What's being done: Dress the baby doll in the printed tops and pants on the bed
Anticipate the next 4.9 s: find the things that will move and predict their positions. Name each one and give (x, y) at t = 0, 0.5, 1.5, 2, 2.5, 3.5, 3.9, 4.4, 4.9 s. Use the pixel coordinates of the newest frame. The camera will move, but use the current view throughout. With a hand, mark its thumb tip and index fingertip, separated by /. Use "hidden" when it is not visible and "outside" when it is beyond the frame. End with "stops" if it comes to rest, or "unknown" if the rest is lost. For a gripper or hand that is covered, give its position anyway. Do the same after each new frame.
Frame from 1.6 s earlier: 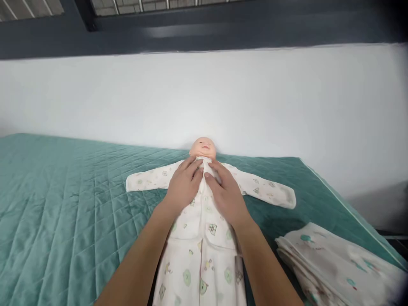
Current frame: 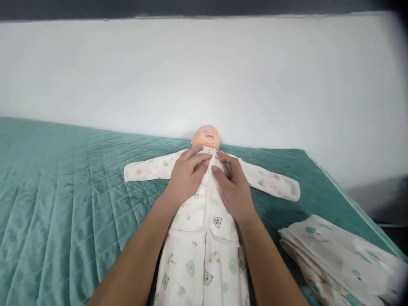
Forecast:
white printed baby top: (205, 198) (207, 198) (208, 197) (207, 199) (206, 199) (190, 181) (181, 171) (168, 180) (167, 188)
left hand: (206, 161)/(214, 156) (209, 162)/(215, 161) (212, 167)/(218, 171) (208, 190)/(209, 191) (205, 192)/(204, 194) (180, 169)/(178, 170) (182, 168)/(179, 168) (159, 165)/(164, 157) (167, 159)/(173, 153)
right hand: (215, 166)/(217, 157) (218, 178)/(216, 167) (223, 175)/(223, 171) (215, 187)/(214, 186) (214, 188)/(214, 191) (238, 173)/(242, 174) (231, 175)/(233, 173) (249, 176)/(251, 165) (243, 173)/(233, 160)

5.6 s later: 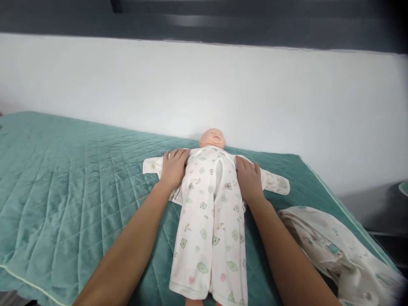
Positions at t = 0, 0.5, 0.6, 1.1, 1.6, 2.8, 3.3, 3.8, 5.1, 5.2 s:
baby doll: (210, 180) (210, 180) (210, 180) (213, 180) (220, 181) (214, 182) (214, 180) (205, 178) (200, 178) (201, 177)
white printed baby top: (178, 185) (177, 185) (177, 185) (180, 183) (182, 184) (180, 183) (248, 188) stops
left hand: (184, 162)/(192, 152) (181, 163)/(185, 151) (180, 162)/(185, 150) (174, 154)/(173, 150) (171, 154)/(174, 151) (175, 159)/(177, 149) (207, 164)/(216, 152) (246, 172)/(247, 166) (239, 161)/(242, 158) (238, 159)/(241, 157)
right hand: (236, 170)/(234, 157) (244, 169)/(239, 158) (237, 163)/(231, 153) (181, 160)/(181, 156) (189, 157)/(186, 152) (247, 162)/(250, 156) (255, 173)/(253, 162) (255, 169)/(252, 166) (265, 175)/(266, 167) (267, 176)/(267, 169)

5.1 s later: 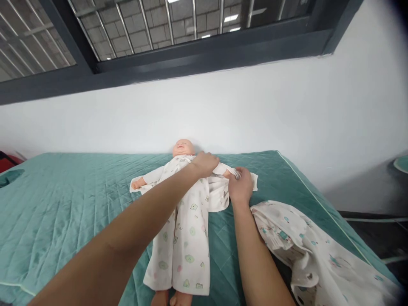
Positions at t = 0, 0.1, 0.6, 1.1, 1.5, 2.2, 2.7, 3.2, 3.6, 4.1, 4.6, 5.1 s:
white printed baby pants: (182, 229) (182, 229) (182, 229) (182, 229) (175, 222) (176, 225) (175, 227) (174, 233) (174, 234) (173, 235) (174, 238) (174, 241)
left hand: (210, 167)/(214, 163) (207, 165)/(211, 162) (207, 169)/(210, 165) (204, 170)/(205, 166) (174, 166)/(176, 159) (177, 168)/(175, 166) (176, 172)/(176, 175) (176, 171)/(177, 172) (172, 171)/(173, 174) (175, 173)/(170, 183) (172, 173)/(168, 186) (166, 172)/(167, 185)
right hand: (233, 175)/(235, 168) (235, 176)/(237, 169) (237, 173)/(241, 169) (222, 168)/(222, 161) (187, 176)/(190, 163) (182, 187)/(190, 163) (182, 189)/(186, 167) (180, 189)/(186, 183) (180, 188)/(186, 184) (178, 187)/(179, 178) (181, 188)/(183, 190) (178, 195)/(186, 199)

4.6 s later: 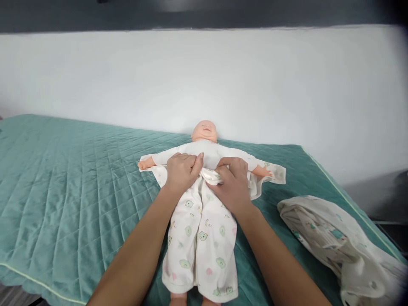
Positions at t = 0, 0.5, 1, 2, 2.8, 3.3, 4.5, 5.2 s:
white printed baby pants: (201, 229) (199, 233) (199, 235) (199, 245) (199, 247) (199, 242) (199, 220) (200, 222)
left hand: (202, 155)/(193, 170) (192, 153)/(189, 169) (184, 155)/(178, 175) (178, 178)/(177, 189) (177, 178)/(175, 191) (180, 188)/(181, 192) (184, 164)/(182, 176) (184, 194)/(181, 206)
right hand: (210, 174)/(214, 176) (209, 182)/(216, 187) (210, 184)/(219, 190) (221, 199)/(217, 202) (212, 219)/(217, 215) (213, 211)/(225, 200) (211, 185)/(221, 187) (213, 190)/(221, 184)

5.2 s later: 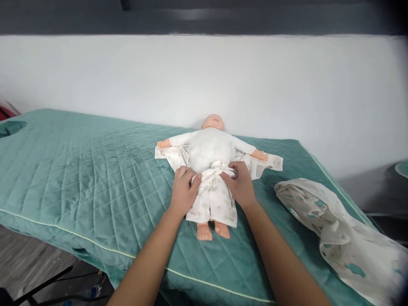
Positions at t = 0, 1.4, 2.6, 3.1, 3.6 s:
white printed baby pants: (212, 195) (209, 203) (208, 209) (217, 232) (231, 182)
left hand: (198, 174)/(196, 184) (193, 190)/(194, 198) (198, 247)/(201, 221) unknown
right hand: (222, 172)/(229, 168) (218, 230)/(220, 210) (223, 239)/(226, 230) unknown

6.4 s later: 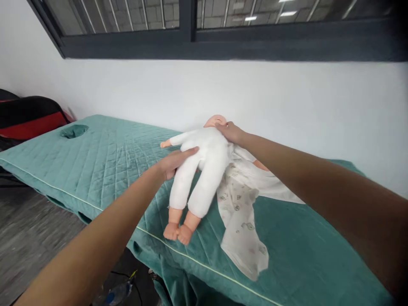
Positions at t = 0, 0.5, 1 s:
baby doll: (207, 153) (178, 142) (178, 145)
left hand: (199, 147)/(202, 153) (170, 140)/(171, 150) (164, 146)/(157, 141)

